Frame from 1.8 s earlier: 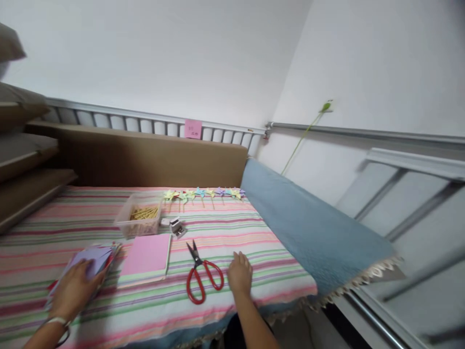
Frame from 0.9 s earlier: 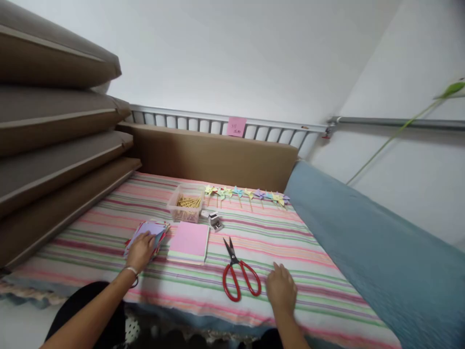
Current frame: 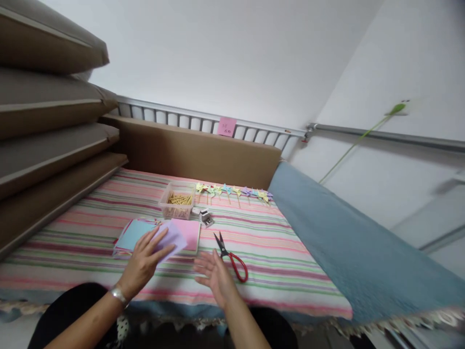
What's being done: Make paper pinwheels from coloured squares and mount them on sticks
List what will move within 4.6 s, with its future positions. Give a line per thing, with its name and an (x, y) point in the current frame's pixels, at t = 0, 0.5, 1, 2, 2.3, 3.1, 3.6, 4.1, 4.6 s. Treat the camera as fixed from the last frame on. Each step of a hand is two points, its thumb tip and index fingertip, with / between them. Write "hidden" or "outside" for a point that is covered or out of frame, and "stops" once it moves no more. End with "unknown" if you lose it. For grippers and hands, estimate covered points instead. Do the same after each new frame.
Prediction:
purple paper square: (169, 240) (183, 262) (170, 264) (175, 236) (177, 236) (170, 240) stops
red-handled scissors: (229, 257) (229, 257) (227, 258) (235, 274) (206, 288) (193, 294) (194, 295) stops
left hand: (155, 252)/(174, 245) (165, 253)/(179, 253) (174, 262)/(175, 256) (175, 238)/(176, 235) (177, 239)/(180, 235) (170, 242)/(175, 239) stops
right hand: (215, 250)/(202, 254) (194, 261)/(193, 261) (217, 265)/(217, 257) (225, 275)/(223, 272) (187, 292)/(193, 272) (174, 285)/(177, 288) (173, 288)/(176, 290) (176, 291)/(178, 295) (174, 292)/(177, 296)

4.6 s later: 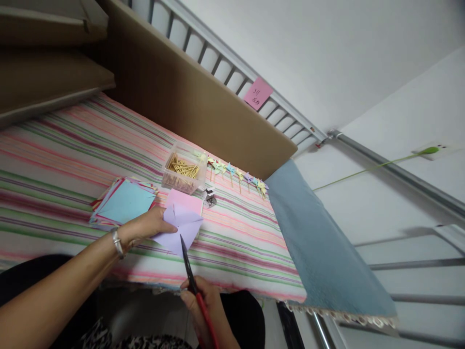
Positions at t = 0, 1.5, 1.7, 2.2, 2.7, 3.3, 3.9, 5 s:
purple paper square: (179, 229) (198, 228) (191, 230) (186, 225) (185, 226) (186, 232) (186, 232) (191, 257)
red-handled scissors: (195, 288) (225, 239) (216, 243) (210, 289) (203, 292) (202, 293) (201, 292) (220, 254)
left hand: (178, 231)/(183, 225) (193, 225)/(196, 224) (196, 233)/(199, 227) (190, 228)/(189, 225) (185, 230)/(188, 226) (185, 234)/(190, 231) (186, 234)/(191, 230) (190, 260)/(196, 257)
right hand: (182, 293)/(181, 291) (213, 238)/(221, 227) (205, 240)/(213, 228) (203, 292)/(199, 275) (198, 304)/(191, 295) (191, 303)/(187, 293) (188, 301)/(185, 294) (209, 260)/(210, 240)

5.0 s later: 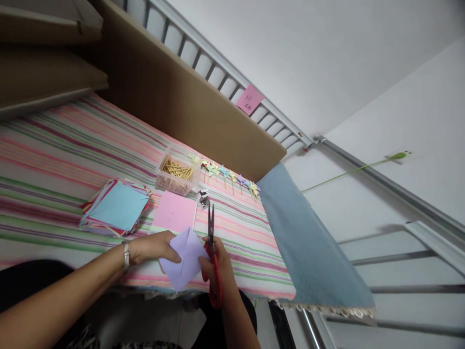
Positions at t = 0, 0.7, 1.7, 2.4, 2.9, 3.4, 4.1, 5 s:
purple paper square: (184, 258) (184, 236) (181, 230) (180, 232) (180, 233) (179, 231) (181, 262) (179, 227)
red-handled scissors: (213, 254) (207, 251) (197, 293) (194, 290) (193, 290) (194, 293) (211, 255) (210, 262)
left hand: (184, 260)/(189, 257) (188, 234)/(192, 231) (182, 232)/(184, 230) (182, 232)/(183, 232) (182, 234)/(185, 231) (180, 231)/(181, 230) (181, 262)/(187, 261) (183, 227)/(183, 224)
right hand: (202, 260)/(203, 241) (197, 250)/(204, 238) (186, 297)/(182, 292) (180, 297)/(180, 288) (180, 295)/(179, 288) (181, 300)/(180, 294) (200, 261)/(202, 239) (194, 259)/(200, 245)

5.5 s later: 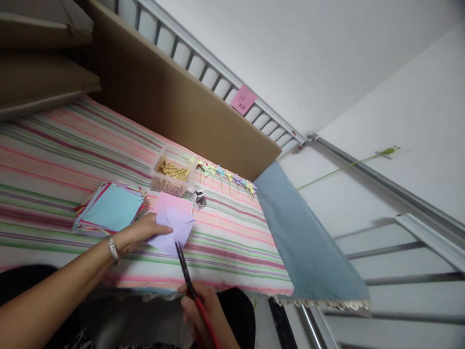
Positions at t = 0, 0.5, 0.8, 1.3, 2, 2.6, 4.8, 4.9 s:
right hand: (181, 299)/(178, 291) (177, 296)/(176, 290) (176, 297)/(177, 290) (175, 293)/(177, 291) (175, 295)/(175, 294) (192, 316)/(185, 301) unknown

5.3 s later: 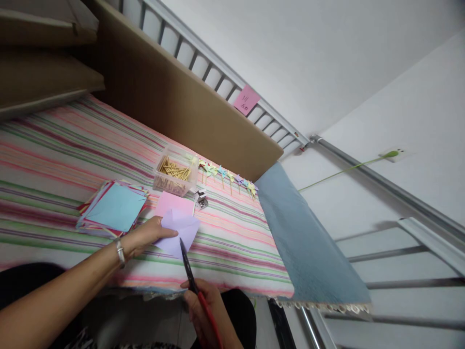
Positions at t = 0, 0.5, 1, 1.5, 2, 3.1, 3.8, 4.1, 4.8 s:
purple paper square: (178, 232) (178, 231) (177, 232) (174, 224) (173, 220) (173, 238) (210, 234) (226, 221) (172, 251)
red-handled scissors: (195, 287) (194, 287) (194, 287) (215, 294) (222, 237) (225, 240) stops
left hand: (180, 233)/(181, 232) (180, 234)/(181, 231) (180, 233)/(181, 231) (176, 225)/(178, 219) (174, 223)/(179, 216) (177, 242)/(175, 230) (216, 246)/(211, 234) (202, 235)/(208, 241) (173, 249)/(171, 243)

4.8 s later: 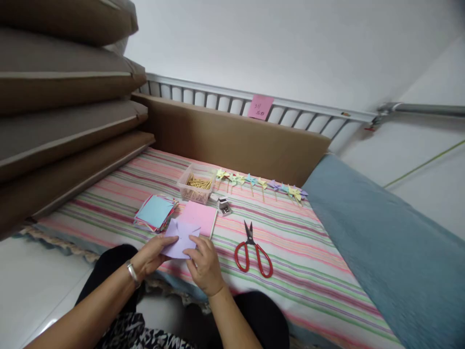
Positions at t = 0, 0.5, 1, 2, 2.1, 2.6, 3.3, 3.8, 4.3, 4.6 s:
purple paper square: (181, 239) (181, 239) (189, 248) (186, 257) (186, 256) (192, 266) (196, 251) (193, 250) (176, 239) (177, 240)
left hand: (181, 237)/(182, 234) (183, 238)/(181, 238) (188, 247)/(188, 247) (181, 256)/(182, 253) (179, 257)/(182, 252) (185, 266)/(192, 257) (196, 252)/(197, 250) (193, 248)/(191, 248) (178, 237)/(177, 237) (180, 239)/(179, 240)
right hand: (191, 258)/(182, 252) (185, 257)/(180, 257) (189, 255)/(187, 256) (192, 253)/(192, 249) (197, 250)/(202, 234) (191, 266)/(190, 243) (197, 250)/(200, 238) (194, 250)/(197, 239) (194, 260)/(183, 247) (189, 259)/(184, 256)

